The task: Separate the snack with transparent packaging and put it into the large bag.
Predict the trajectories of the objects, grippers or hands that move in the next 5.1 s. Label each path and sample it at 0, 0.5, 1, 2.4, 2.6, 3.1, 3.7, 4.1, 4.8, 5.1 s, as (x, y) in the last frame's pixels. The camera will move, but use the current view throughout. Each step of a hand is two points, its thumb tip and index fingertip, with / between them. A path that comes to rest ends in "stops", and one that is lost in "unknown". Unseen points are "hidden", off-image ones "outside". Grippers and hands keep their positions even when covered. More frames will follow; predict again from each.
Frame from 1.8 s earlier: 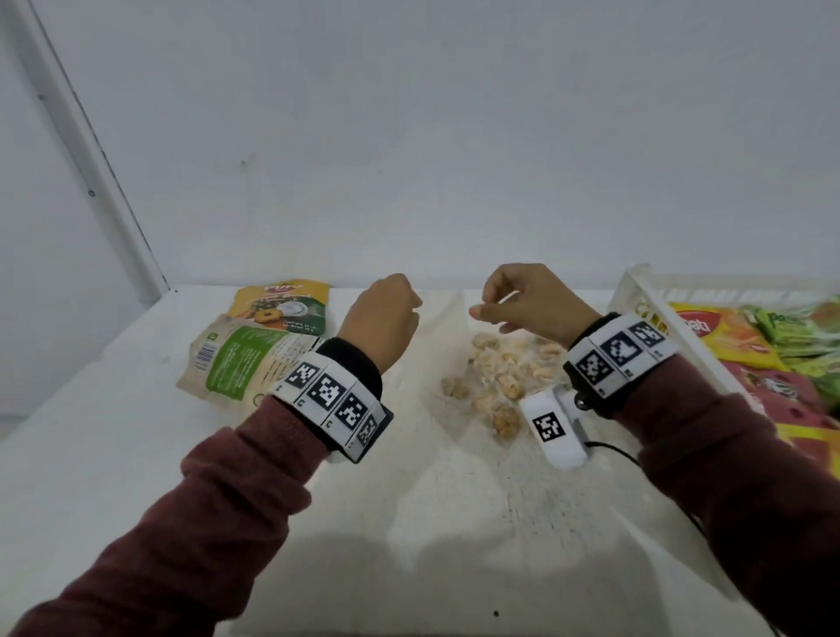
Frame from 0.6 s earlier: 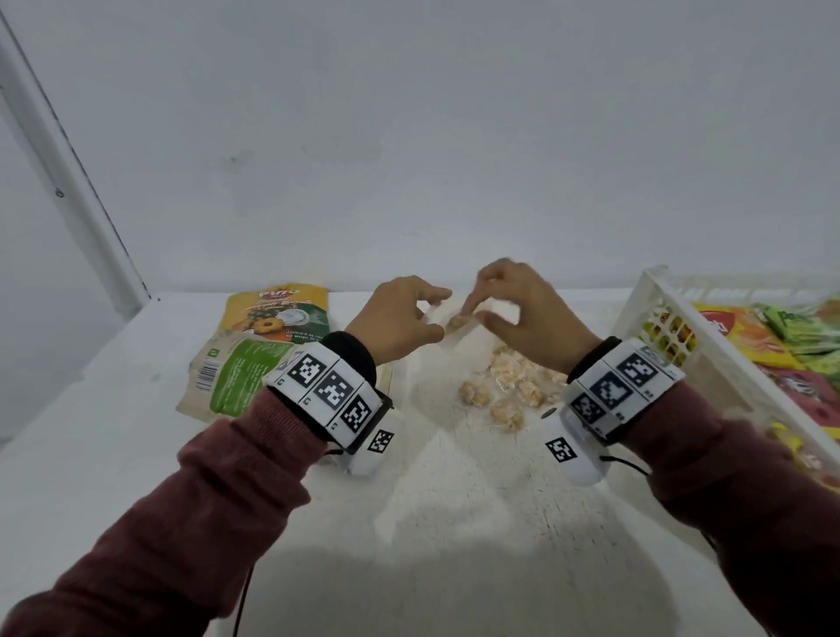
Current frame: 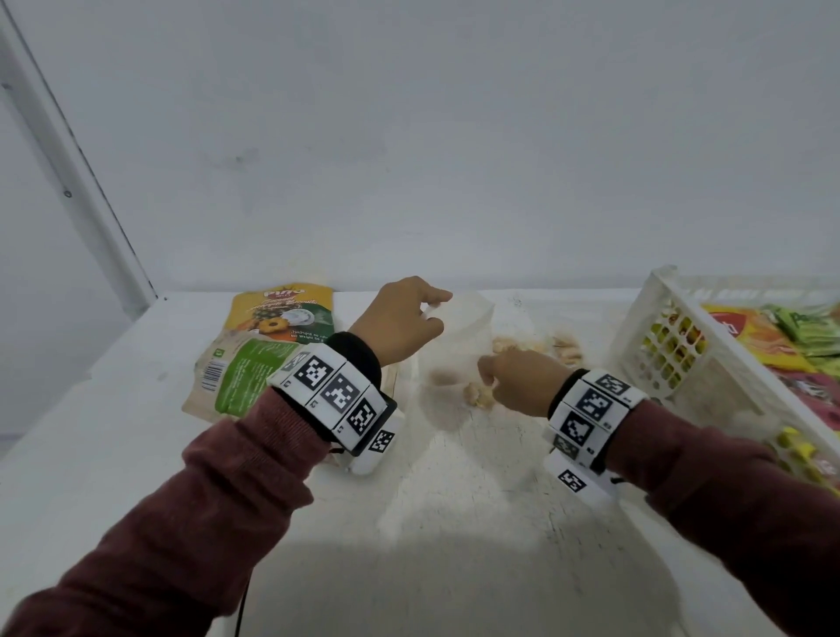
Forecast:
clear zip bag: (451, 341) (446, 336) (448, 341) (457, 349) (459, 344) (462, 353) (465, 352) (461, 355) (461, 357) (461, 363)
clear-wrapped biscuit: (478, 395) (475, 398) (476, 282) (461, 365) hidden hidden hidden hidden hidden hidden
clear-wrapped biscuit: hidden hidden hidden hidden (577, 435) (577, 428) (538, 359) (503, 297) (494, 289) (467, 328)
left hand: (435, 314)/(452, 287) (431, 311)/(444, 286) (443, 328)/(454, 294) (447, 335)/(461, 295) (446, 334)/(461, 296) (456, 337)/(471, 301) (459, 343)/(471, 303) (459, 345)/(471, 310) (451, 344)/(467, 309) (443, 342)/(462, 309)
right hand: (497, 380)/(490, 380) (474, 408)/(484, 383) (485, 281)/(480, 273) (477, 314)/(472, 297) (544, 366)/(543, 352) (562, 419)/(571, 400) (567, 406)/(575, 398) (508, 281)/(505, 281) (485, 284)/(484, 263) (465, 329)/(462, 318)

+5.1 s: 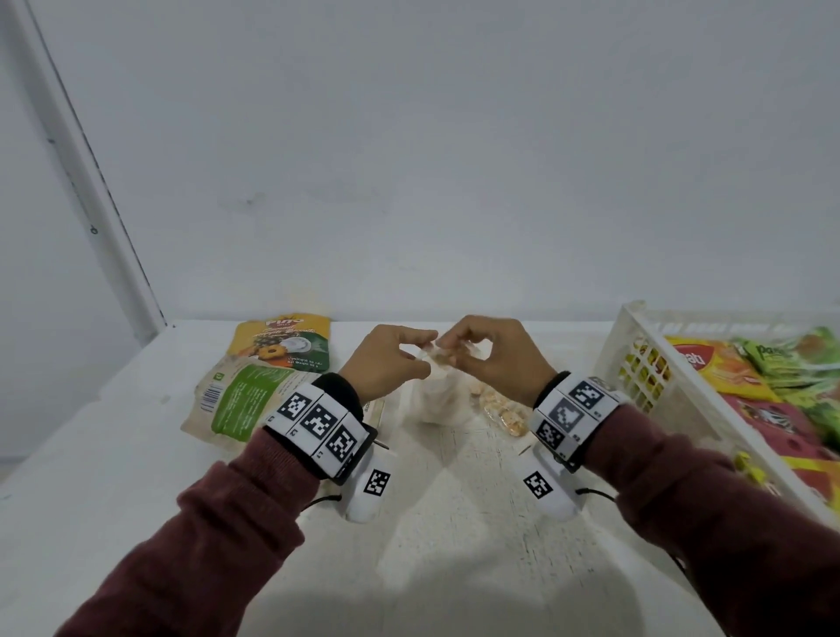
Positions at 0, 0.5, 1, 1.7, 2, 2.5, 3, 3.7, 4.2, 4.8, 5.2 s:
clear zip bag: (440, 387) (437, 383) (461, 386) (475, 389) (472, 392) (466, 386) (458, 388) (442, 386) (439, 382) (498, 442) (644, 507)
clear-wrapped biscuit: (444, 355) (442, 368) (459, 362) hidden hidden hidden hidden hidden hidden hidden hidden
left hand: (424, 368)/(442, 338) (423, 357)/(439, 326) (462, 395)/(440, 320) (478, 369)/(485, 362) (484, 358)/(490, 359) (468, 349)/(480, 353) (454, 340)/(455, 348) (440, 335)/(441, 343) (442, 333)/(440, 343) (503, 386)/(499, 391) (639, 466)/(604, 446)
right hand: (443, 356)/(441, 346) (449, 374)/(452, 362) (473, 334)/(459, 337) (473, 352)/(470, 352) (480, 347)/(467, 348) (466, 350)/(475, 329) (458, 343)/(463, 346) (465, 345)/(475, 351) (466, 361)/(480, 362) (555, 405)/(553, 420) (682, 448)/(687, 431)

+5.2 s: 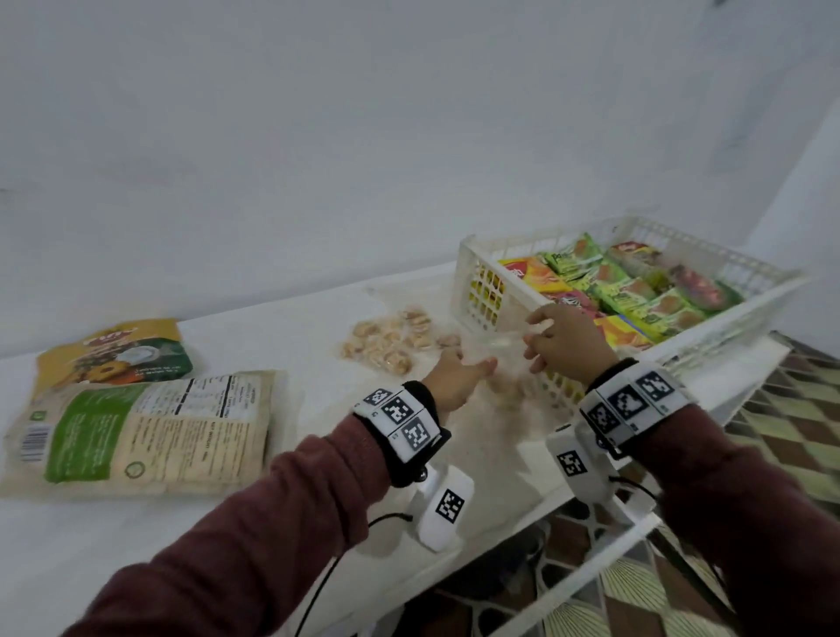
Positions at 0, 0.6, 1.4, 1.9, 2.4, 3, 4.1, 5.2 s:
clear zip bag: (508, 387) (515, 409) hidden hidden hidden hidden (520, 424) (520, 424)
clear zip bag: hidden hidden hidden (274, 406) (300, 313) (336, 328) (337, 320) (322, 311)
beige and green pouch: (147, 433) (147, 433) (159, 436) (155, 426) (126, 427) stops
clear-wrapped biscuit: hidden hidden hidden hidden hidden hidden (377, 348) (313, 330)
left hand: (499, 358)/(472, 354) (518, 415)/(495, 394) (240, 485)/(234, 407) (232, 485)/(240, 420) (309, 336)/(286, 318) (308, 318)/(309, 334) (316, 307)/(319, 289) (300, 293)/(308, 279)
right hand: (522, 335)/(523, 323) (517, 419)/(504, 374) (277, 430)/(273, 429) (272, 370)/(273, 360) (307, 308)/(325, 270) (350, 318)/(351, 265) (395, 361)/(401, 346) (374, 375)/(368, 350)

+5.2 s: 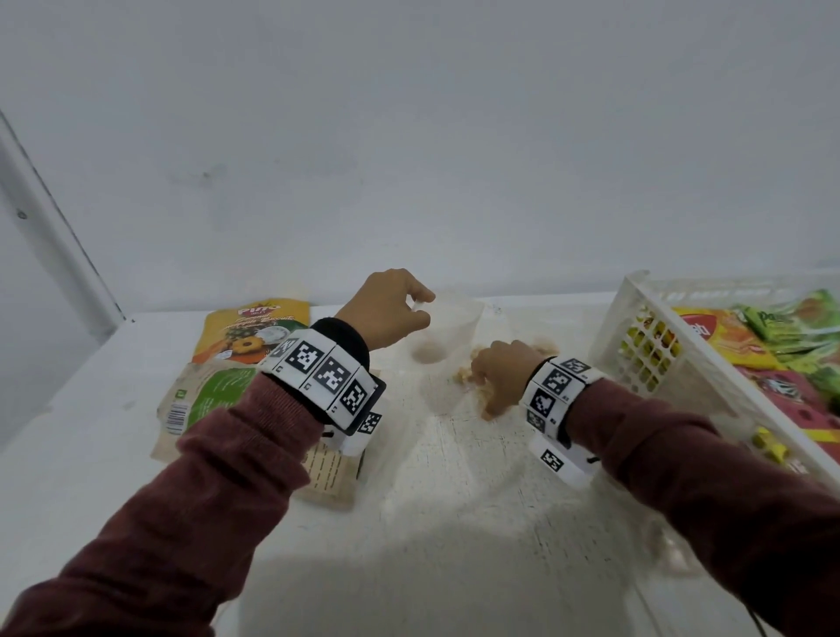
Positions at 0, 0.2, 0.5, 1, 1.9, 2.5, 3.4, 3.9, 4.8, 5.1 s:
clear zip bag: (441, 334) (433, 337) (422, 340) (429, 341) (445, 355) (447, 343) (444, 346) (442, 348) (437, 359) (436, 354)
clear-wrapped biscuit: (428, 352) (417, 363) (411, 369) (418, 368) (436, 381) (437, 377) hidden hidden hidden hidden
clear-wrapped biscuit: (466, 376) (465, 377) (464, 369) (467, 263) (453, 306) hidden hidden hidden hidden hidden
clear-wrapped biscuit: hidden hidden hidden hidden hidden (484, 355) (481, 352) (480, 364) (458, 325) (477, 295)
left hand: (423, 311)/(433, 295) (416, 306)/(427, 294) (404, 308)/(416, 294) (412, 308)/(415, 297) (436, 326)/(447, 317) (432, 319)/(434, 306) (425, 321)/(427, 312) (425, 323)/(432, 305) stops
right hand: (483, 413)/(481, 382) (484, 382)/(484, 364) (464, 397)/(455, 367) (473, 254)/(459, 245) (446, 310)/(445, 290) (489, 394)/(497, 360) (482, 333)/(486, 336) (482, 370)/(472, 356) (455, 316)/(449, 312) (468, 266)/(444, 257)

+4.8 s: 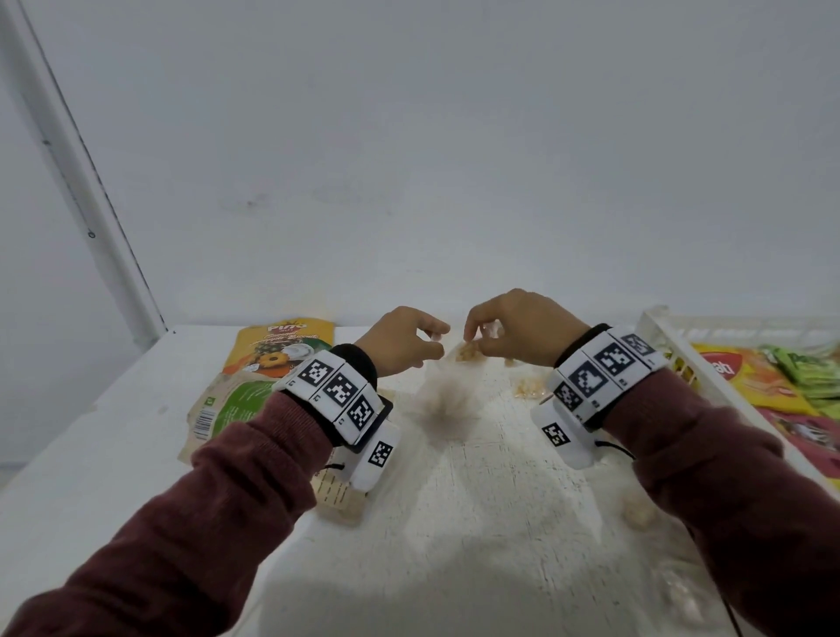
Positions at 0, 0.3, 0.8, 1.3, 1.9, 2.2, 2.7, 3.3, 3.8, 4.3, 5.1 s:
clear zip bag: (450, 382) (450, 378) (447, 380) (441, 379) (445, 336) (448, 332) (448, 335) (446, 345) (446, 361) (446, 376) (399, 386)
clear-wrapped biscuit: (471, 351) (491, 322) (448, 347) hidden hidden hidden hidden hidden hidden hidden hidden
left hand: (441, 348)/(449, 330) (440, 347)/(448, 330) (442, 345)/(449, 328) (446, 336)/(444, 321) (451, 357)/(459, 334) (465, 348)/(464, 320) (440, 371)/(444, 344) (457, 353)/(455, 338) (451, 365)/(453, 352) (443, 346)/(443, 353) (395, 329)/(398, 338)
right hand: (468, 341)/(463, 338) (483, 294)/(460, 285) (446, 342)/(444, 337) (447, 360)/(449, 356) (451, 325)/(470, 251) (457, 345)/(476, 339) (450, 340)/(452, 318) (450, 351)/(456, 335) (458, 332)/(452, 325) (452, 330)/(453, 328) (403, 340)/(406, 341)

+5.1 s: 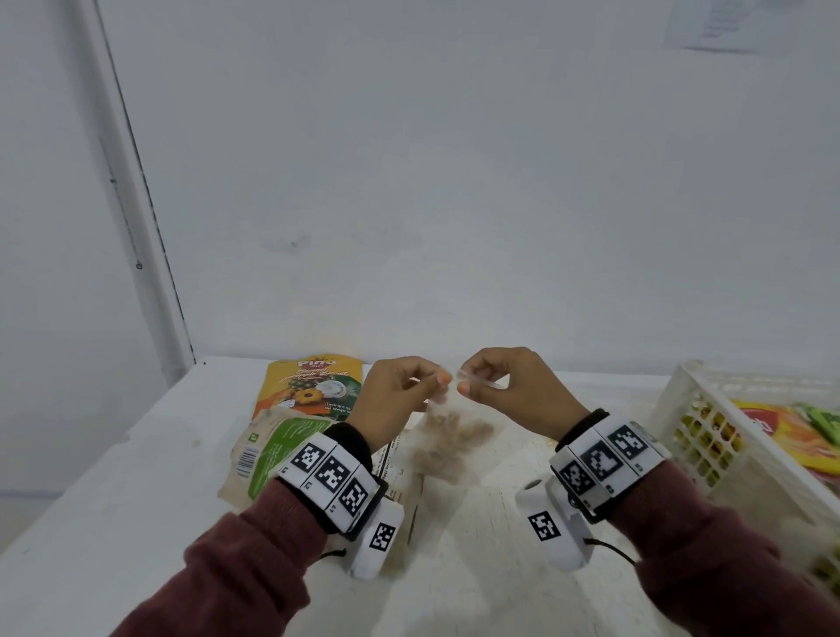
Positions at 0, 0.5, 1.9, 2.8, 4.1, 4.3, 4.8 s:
clear zip bag: (450, 431) (415, 442) (404, 446) (403, 452) (601, 576) (634, 611) outside
left hand: (445, 373)/(449, 383) (423, 379)/(420, 390) (424, 387)/(424, 392) (426, 390)/(430, 394) (592, 481)/(561, 474) (641, 567)/(585, 472) outside/(637, 569)
right hand: (455, 385)/(459, 386) (427, 384)/(428, 390) (445, 398)/(450, 407) (464, 410)/(467, 419) (607, 525)/(607, 497) (675, 577)/(676, 507) (696, 628)/(670, 564)

